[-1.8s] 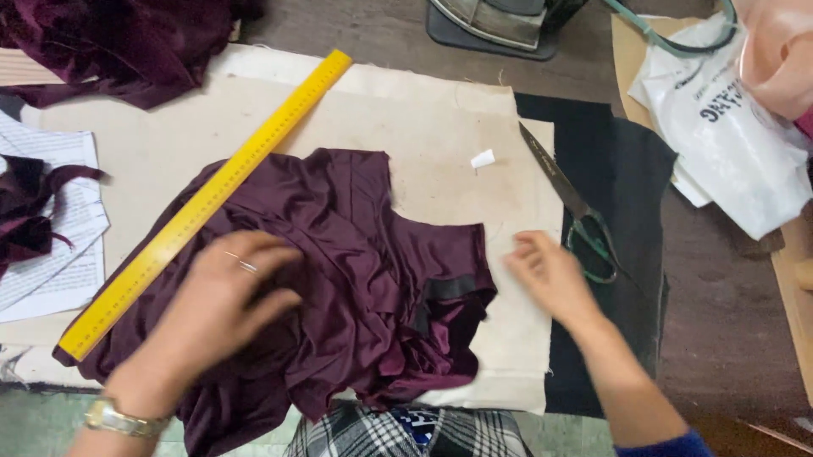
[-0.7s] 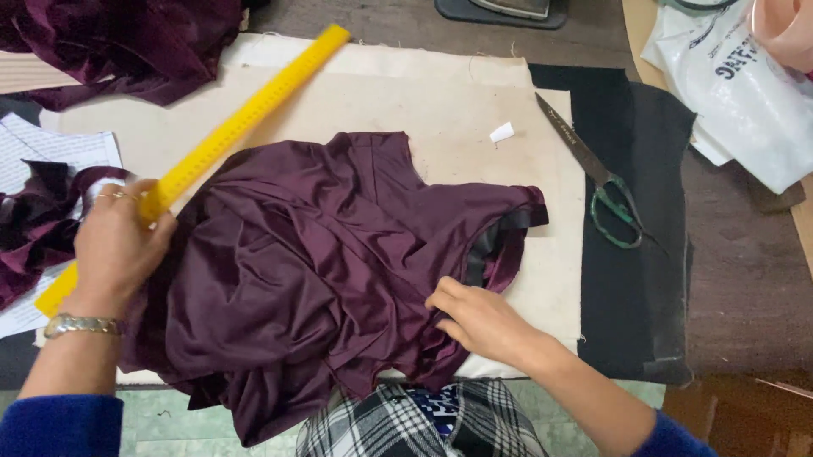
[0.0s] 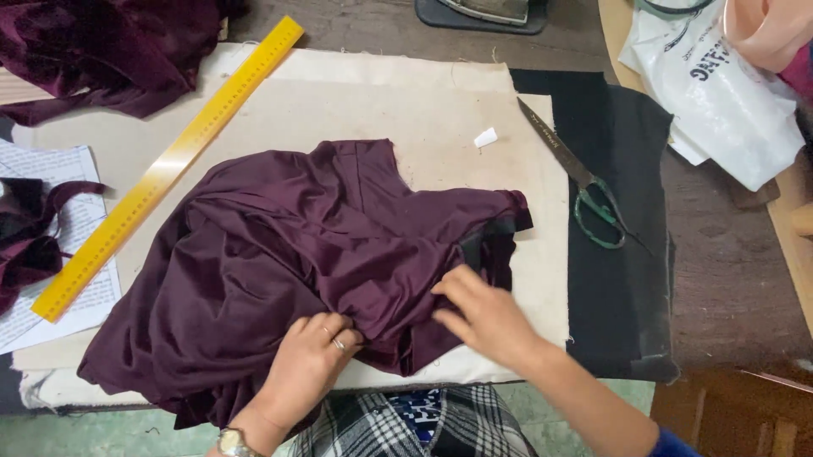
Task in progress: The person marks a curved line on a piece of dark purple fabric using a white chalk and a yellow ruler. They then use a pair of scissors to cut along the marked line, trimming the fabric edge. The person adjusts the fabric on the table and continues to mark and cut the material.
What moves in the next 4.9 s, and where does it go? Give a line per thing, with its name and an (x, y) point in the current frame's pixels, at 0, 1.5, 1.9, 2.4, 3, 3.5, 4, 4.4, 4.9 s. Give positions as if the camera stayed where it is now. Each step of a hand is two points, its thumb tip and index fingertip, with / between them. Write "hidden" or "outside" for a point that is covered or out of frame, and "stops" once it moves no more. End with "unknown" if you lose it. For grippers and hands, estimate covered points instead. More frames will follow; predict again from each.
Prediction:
dark purple sleeveless garment: (305, 267) (139, 114) (228, 191) (235, 200) (235, 192) (229, 194) (247, 187) (254, 184) (262, 194)
right hand: (434, 316)/(433, 293) outside (469, 156)/(452, 155) (484, 201)/(462, 185) (360, 268)/(354, 245) (380, 230)/(386, 229) (417, 188)/(411, 193) (419, 181)/(414, 188) (398, 229)/(404, 236)

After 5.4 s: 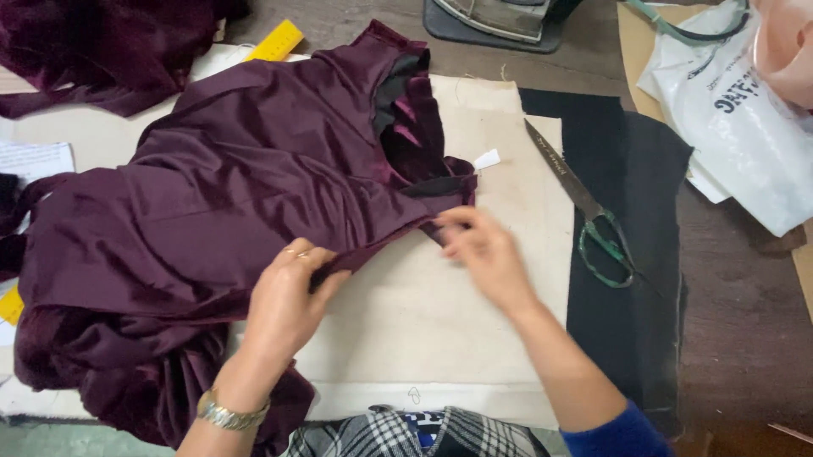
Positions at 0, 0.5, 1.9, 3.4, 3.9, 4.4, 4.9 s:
dark purple sleeveless garment: (235, 203) (239, 203) (236, 214) (243, 217) (249, 215) (261, 201) (267, 197)
left hand: (342, 279)/(336, 262) (338, 269)/(332, 269) (353, 333)/(352, 323) (367, 318)/(364, 301) (375, 281)/(383, 254) (273, 217)/(262, 206) (281, 232)/(283, 226)
right hand: (448, 236)/(441, 218) (445, 216)/(469, 209) (426, 132)/(419, 136) (432, 148)/(434, 160) (483, 144)/(474, 147) (449, 160)/(454, 153) (504, 165)/(513, 158)

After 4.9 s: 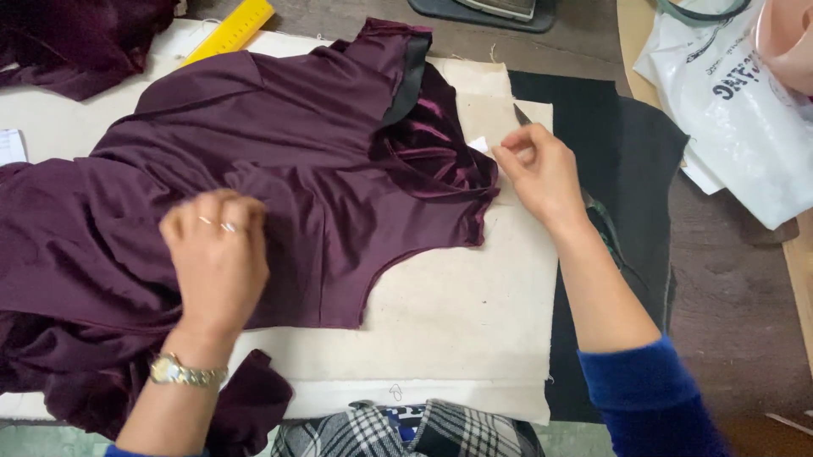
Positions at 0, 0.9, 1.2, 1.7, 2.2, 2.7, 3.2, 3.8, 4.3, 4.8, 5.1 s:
dark purple sleeveless garment: (241, 188) (236, 209) (232, 210) (230, 211) stops
left hand: (258, 224)/(260, 218) (335, 301)/(343, 286) (335, 300)/(343, 286) (335, 303)/(343, 285) (348, 336)/(344, 314) (336, 325)/(343, 314) (332, 325)/(339, 310) (335, 322)/(346, 310) (356, 340)/(357, 320) (350, 324)/(353, 314) (349, 341)/(357, 321)
right hand: (496, 153)/(506, 145) (469, 235)/(484, 224) (486, 254)/(493, 245) (490, 257)/(497, 240) (506, 245)/(491, 243) (404, 264)/(397, 256) (406, 253)/(402, 254) (414, 261)/(407, 263) (415, 264)/(407, 265) (411, 268)/(409, 267) (415, 272)/(410, 270)

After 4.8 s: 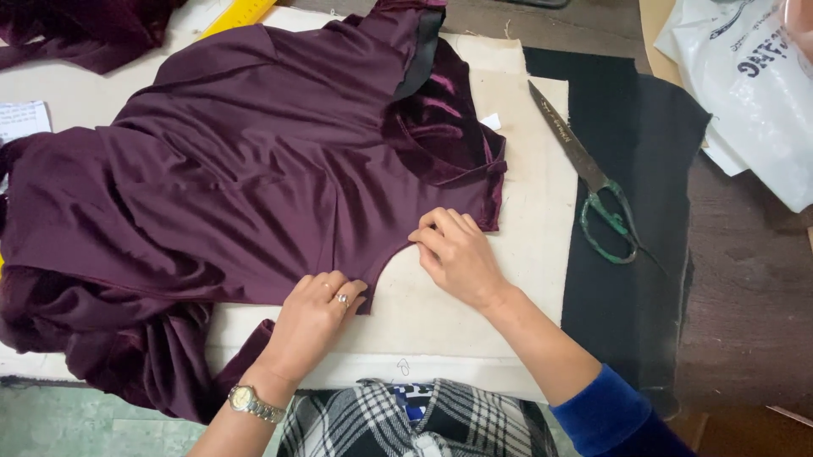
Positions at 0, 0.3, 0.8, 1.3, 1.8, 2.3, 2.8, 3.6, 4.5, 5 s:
left hand: (358, 297)/(361, 288) (356, 313)/(365, 294) (408, 265)/(412, 221) (416, 282)/(407, 228) (414, 282)/(404, 231) (399, 274)/(402, 227) (350, 312)/(362, 294) (370, 269)/(378, 253) (374, 269)/(379, 264) (411, 241)/(412, 240)
right hand: (419, 243)/(417, 242) (423, 246)/(418, 244) (424, 247)/(420, 246) (379, 177)/(371, 172) (321, 196)/(317, 191) (434, 185)/(425, 182) (443, 232)/(439, 231) (434, 234)/(436, 234) (461, 221)/(457, 213) (502, 241)/(499, 209)

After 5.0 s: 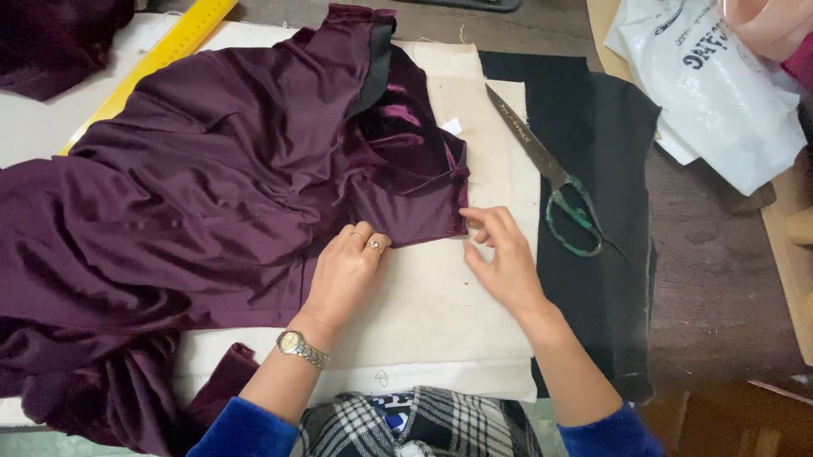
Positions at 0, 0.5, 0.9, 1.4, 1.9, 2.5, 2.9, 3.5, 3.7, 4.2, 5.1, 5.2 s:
left hand: (380, 251)/(380, 250) (386, 260)/(385, 256) (385, 242)/(398, 222) (419, 267)/(426, 220) stops
right hand: (469, 245)/(463, 213) (469, 236)/(452, 221) (476, 192)/(473, 193) (460, 205)/(468, 209) (461, 225)/(466, 228) (483, 237)/(473, 226) (469, 225)/(457, 212) (458, 231)/(461, 217) (455, 226)/(459, 221) (480, 229)/(481, 228) (482, 219)/(482, 211) (468, 220)/(476, 215)

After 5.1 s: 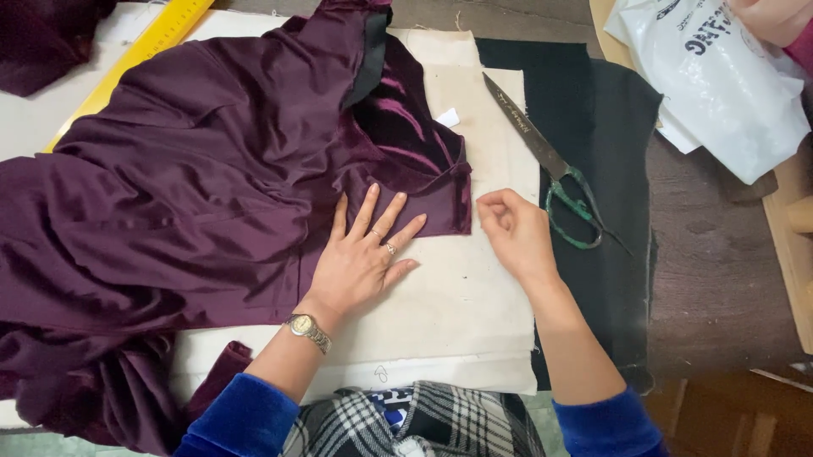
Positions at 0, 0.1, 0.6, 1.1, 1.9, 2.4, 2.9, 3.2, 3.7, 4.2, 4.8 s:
yellow ruler: (93, 102) (93, 102) (93, 102) (93, 102) (93, 102) (93, 102) (93, 102) (93, 102) (93, 102) (93, 102) (84, 117)
white tailor's chalk: (447, 117) (447, 117) (447, 117) (447, 117) (447, 117) (447, 117) (447, 117) (447, 117) (447, 117) (446, 119) (507, 131)
right hand: (480, 213)/(480, 206) (466, 214)/(474, 209) (464, 220)/(478, 210) (460, 216)/(456, 194) (438, 261)/(448, 209) (425, 263)/(428, 216) (397, 277)/(386, 235) (397, 278)/(386, 235) (481, 146)/(465, 137) (451, 125)/(453, 115) (505, 138)/(511, 131)

